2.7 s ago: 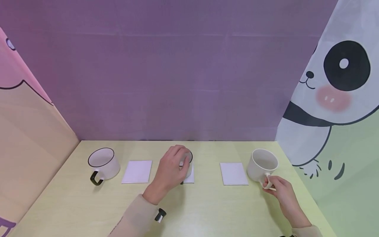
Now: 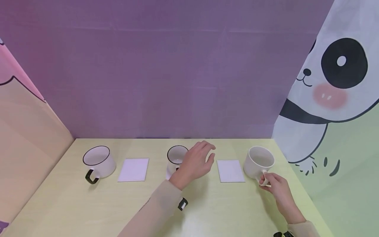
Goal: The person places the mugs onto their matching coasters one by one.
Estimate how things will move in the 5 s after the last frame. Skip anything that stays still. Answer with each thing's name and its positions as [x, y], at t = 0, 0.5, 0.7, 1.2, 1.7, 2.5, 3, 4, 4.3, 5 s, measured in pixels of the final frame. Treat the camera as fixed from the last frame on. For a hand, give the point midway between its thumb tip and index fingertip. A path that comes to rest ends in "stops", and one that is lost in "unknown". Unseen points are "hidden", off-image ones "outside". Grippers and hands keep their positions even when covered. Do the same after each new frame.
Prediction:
left hand: [208, 151] [213, 155] [213, 157] [212, 160] [213, 163] [214, 169] [214, 174] stops

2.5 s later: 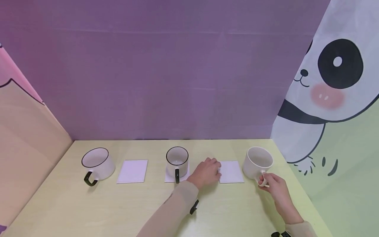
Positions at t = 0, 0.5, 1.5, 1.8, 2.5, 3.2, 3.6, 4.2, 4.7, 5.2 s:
plain white mug with white handle: [258, 164] [258, 163] [258, 163] [257, 162] [257, 162] [257, 162] [258, 159] [256, 156] [254, 156] [251, 156]
right hand: [255, 175] [254, 175] [254, 173] [254, 171] [253, 171] [253, 171] [253, 170] [252, 168] [250, 167] [247, 168]

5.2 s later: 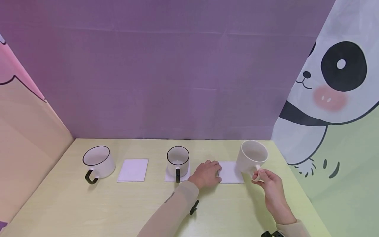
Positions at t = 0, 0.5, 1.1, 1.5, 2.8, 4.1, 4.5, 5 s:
plain white mug with white handle: [252, 157] [249, 158] [247, 158] [244, 158] [237, 159] [235, 160] stops
right hand: [248, 169] [246, 169] [243, 168] [241, 168] [235, 167] [233, 169] stops

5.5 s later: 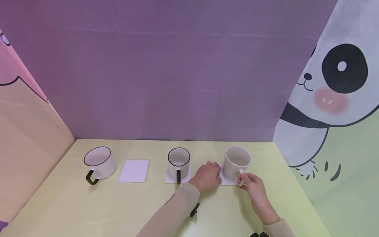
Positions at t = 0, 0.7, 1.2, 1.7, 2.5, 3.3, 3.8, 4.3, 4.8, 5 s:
left hand: [214, 175] [214, 174] [212, 176] [211, 180] [203, 179] [184, 172] [174, 166] [162, 162] [148, 162] [142, 161]

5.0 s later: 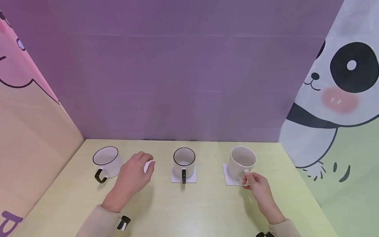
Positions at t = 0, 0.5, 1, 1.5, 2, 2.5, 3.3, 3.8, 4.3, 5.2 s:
left hand: [149, 161] [134, 158] [120, 161] [104, 163] [95, 166] [95, 169] [98, 171] [101, 171] stops

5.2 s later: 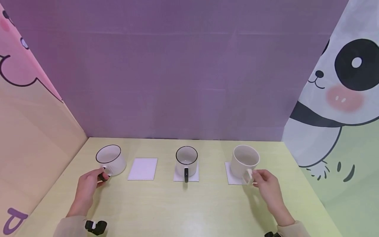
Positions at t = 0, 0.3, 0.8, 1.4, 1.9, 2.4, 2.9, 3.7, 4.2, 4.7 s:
right hand: [246, 170] [247, 165] [239, 160] [225, 155] [217, 158] [210, 158] [200, 157] [192, 152] [184, 150] [179, 151]

